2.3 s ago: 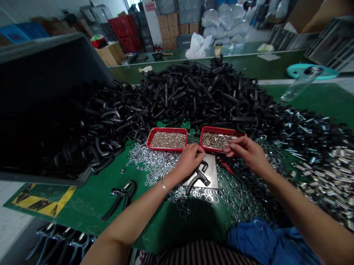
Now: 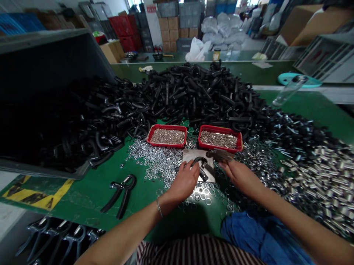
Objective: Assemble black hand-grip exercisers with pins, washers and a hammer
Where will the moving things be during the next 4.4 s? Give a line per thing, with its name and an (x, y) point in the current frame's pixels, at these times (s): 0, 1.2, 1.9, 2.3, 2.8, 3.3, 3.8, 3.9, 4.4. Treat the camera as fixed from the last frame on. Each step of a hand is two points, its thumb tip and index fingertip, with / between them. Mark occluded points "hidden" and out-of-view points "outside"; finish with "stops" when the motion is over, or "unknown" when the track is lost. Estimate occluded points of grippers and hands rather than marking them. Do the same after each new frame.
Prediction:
wooden-handled claw hammer: (244, 179) (282, 176) stops
red-handled screwdriver: hidden (222, 163) (207, 150) (204, 154) (216, 153) hidden hidden hidden (229, 169)
left hand: (195, 175)/(201, 167) (197, 171)/(194, 160) (197, 174)/(194, 160) (197, 174)/(194, 159) (197, 173)/(194, 157) (162, 135)/(162, 136) (168, 137)/(169, 138) (180, 146)/(180, 148) (196, 164)/(196, 164)
right hand: (221, 166)/(219, 164) (224, 164)/(228, 164) (205, 151)/(206, 151) (200, 155)/(202, 155) (214, 154)/(216, 158) (181, 139)/(183, 141) (175, 134)/(175, 135) (175, 133)/(175, 134) (201, 164)/(201, 165)

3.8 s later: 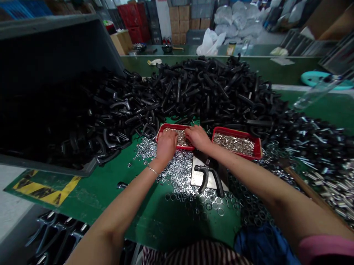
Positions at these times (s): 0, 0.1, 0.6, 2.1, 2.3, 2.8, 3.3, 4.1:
wooden-handled claw hammer: (311, 193) (311, 193) (311, 193) (330, 197) (308, 214) (256, 195) (260, 199) (262, 199)
left hand: (180, 138)/(180, 139) (192, 150)/(192, 151) (209, 170)/(208, 170) (177, 137)/(176, 139) (178, 136)/(177, 138) (183, 137)/(183, 137) (212, 156)/(213, 157) (214, 160)/(212, 159)
right hand: (186, 134)/(185, 136) (187, 134)/(186, 135) (214, 170)/(214, 172) (305, 183)/(317, 188) (281, 190)/(281, 191) (235, 180)/(233, 182) (243, 178)/(242, 185) (245, 177)/(242, 183)

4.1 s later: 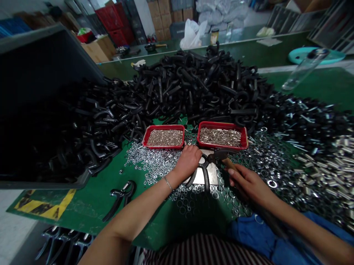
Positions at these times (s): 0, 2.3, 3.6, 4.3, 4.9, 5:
black hand-grip exerciser: (201, 169) (118, 201) stops
wooden-handled claw hammer: (246, 190) (293, 188) stops
left hand: (202, 156)/(200, 155) (153, 187)/(152, 182) (195, 158)/(194, 156) (202, 167)/(203, 165) (114, 164)/(118, 161) (99, 169)/(102, 166)
right hand: (229, 170)/(228, 176) (256, 154)/(260, 156) (206, 159)/(209, 160) (207, 162)/(208, 164) (210, 166)/(209, 159) (210, 168)/(210, 161)

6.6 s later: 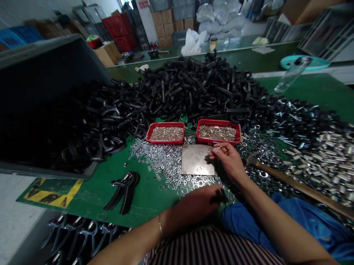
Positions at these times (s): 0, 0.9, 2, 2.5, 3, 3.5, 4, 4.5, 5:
black handle with slotted head: (218, 196) (201, 184) (188, 164) (183, 158) (192, 165) (189, 163) (190, 162) (191, 163) (194, 161)
silver coil spring: (217, 149) (204, 171) (182, 153) (174, 149) (182, 149) (178, 147) (182, 146) (185, 144) (191, 148)
adjusting screw with black knob: hidden hidden hidden hidden (279, 132) (198, 149) (197, 151) (200, 153) (198, 155)
left hand: (217, 203)/(218, 195) (206, 178)/(206, 177) (188, 151)/(191, 152) (182, 148)/(186, 151) (188, 148)/(191, 153) (185, 144)/(188, 148) (188, 145)/(190, 149) (193, 144)/(194, 148) (196, 149)/(196, 152)
right hand: (213, 149)/(214, 147) (203, 161)/(201, 163) (192, 163)/(194, 160) (267, 138)/(263, 136) (275, 133)/(275, 134) (202, 150)/(204, 145) (200, 154)/(202, 150) (204, 159)/(203, 154) (198, 153)/(201, 160)

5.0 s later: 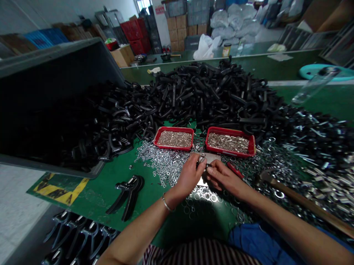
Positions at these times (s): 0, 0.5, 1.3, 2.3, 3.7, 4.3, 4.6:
wooden-handled claw hammer: (298, 197) (298, 197) (298, 197) (298, 197) (300, 201) (285, 193) (262, 192)
black handle with slotted head: (204, 174) (204, 174) (201, 176) (200, 182) (205, 173) stops
silver coil spring: (201, 158) (199, 162) (195, 164) (192, 168) (213, 167) stops
adjusting screw with black knob: (209, 167) (208, 173) (206, 173) (205, 180) hidden hidden hidden
left hand: (207, 161)/(206, 164) (205, 165)/(205, 168) (201, 165)/(203, 167) (197, 168)/(199, 170) (219, 135)/(220, 135) (205, 161)/(203, 164) (210, 165)/(208, 166)
right hand: (210, 166)/(212, 173) (208, 168)/(206, 188) (205, 177)/(206, 174) (207, 177)/(208, 185) (282, 189)/(278, 187) (259, 177)/(261, 186) (239, 175)/(238, 181)

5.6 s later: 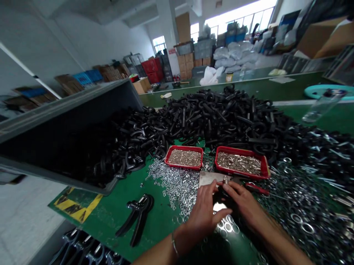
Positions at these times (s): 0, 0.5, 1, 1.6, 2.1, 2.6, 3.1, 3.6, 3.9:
black handle with slotted head: (220, 195) (231, 197) (241, 200) (233, 211) (230, 211) (218, 217) (213, 205) stops
black handle with hooked end: hidden hidden (190, 127) (214, 202) (214, 193) (214, 207) (205, 192) stops
silver coil spring: (226, 181) (230, 183) (234, 185) (228, 185) (228, 186) (224, 187) (220, 188) stops
left hand: (228, 207)/(216, 180) (196, 140)/(195, 137) (197, 130)/(196, 128) (217, 186)/(221, 193) (221, 189)/(221, 191) (228, 224)/(214, 203) (224, 172)/(220, 171) (226, 158)/(224, 159) (227, 157)/(226, 157)

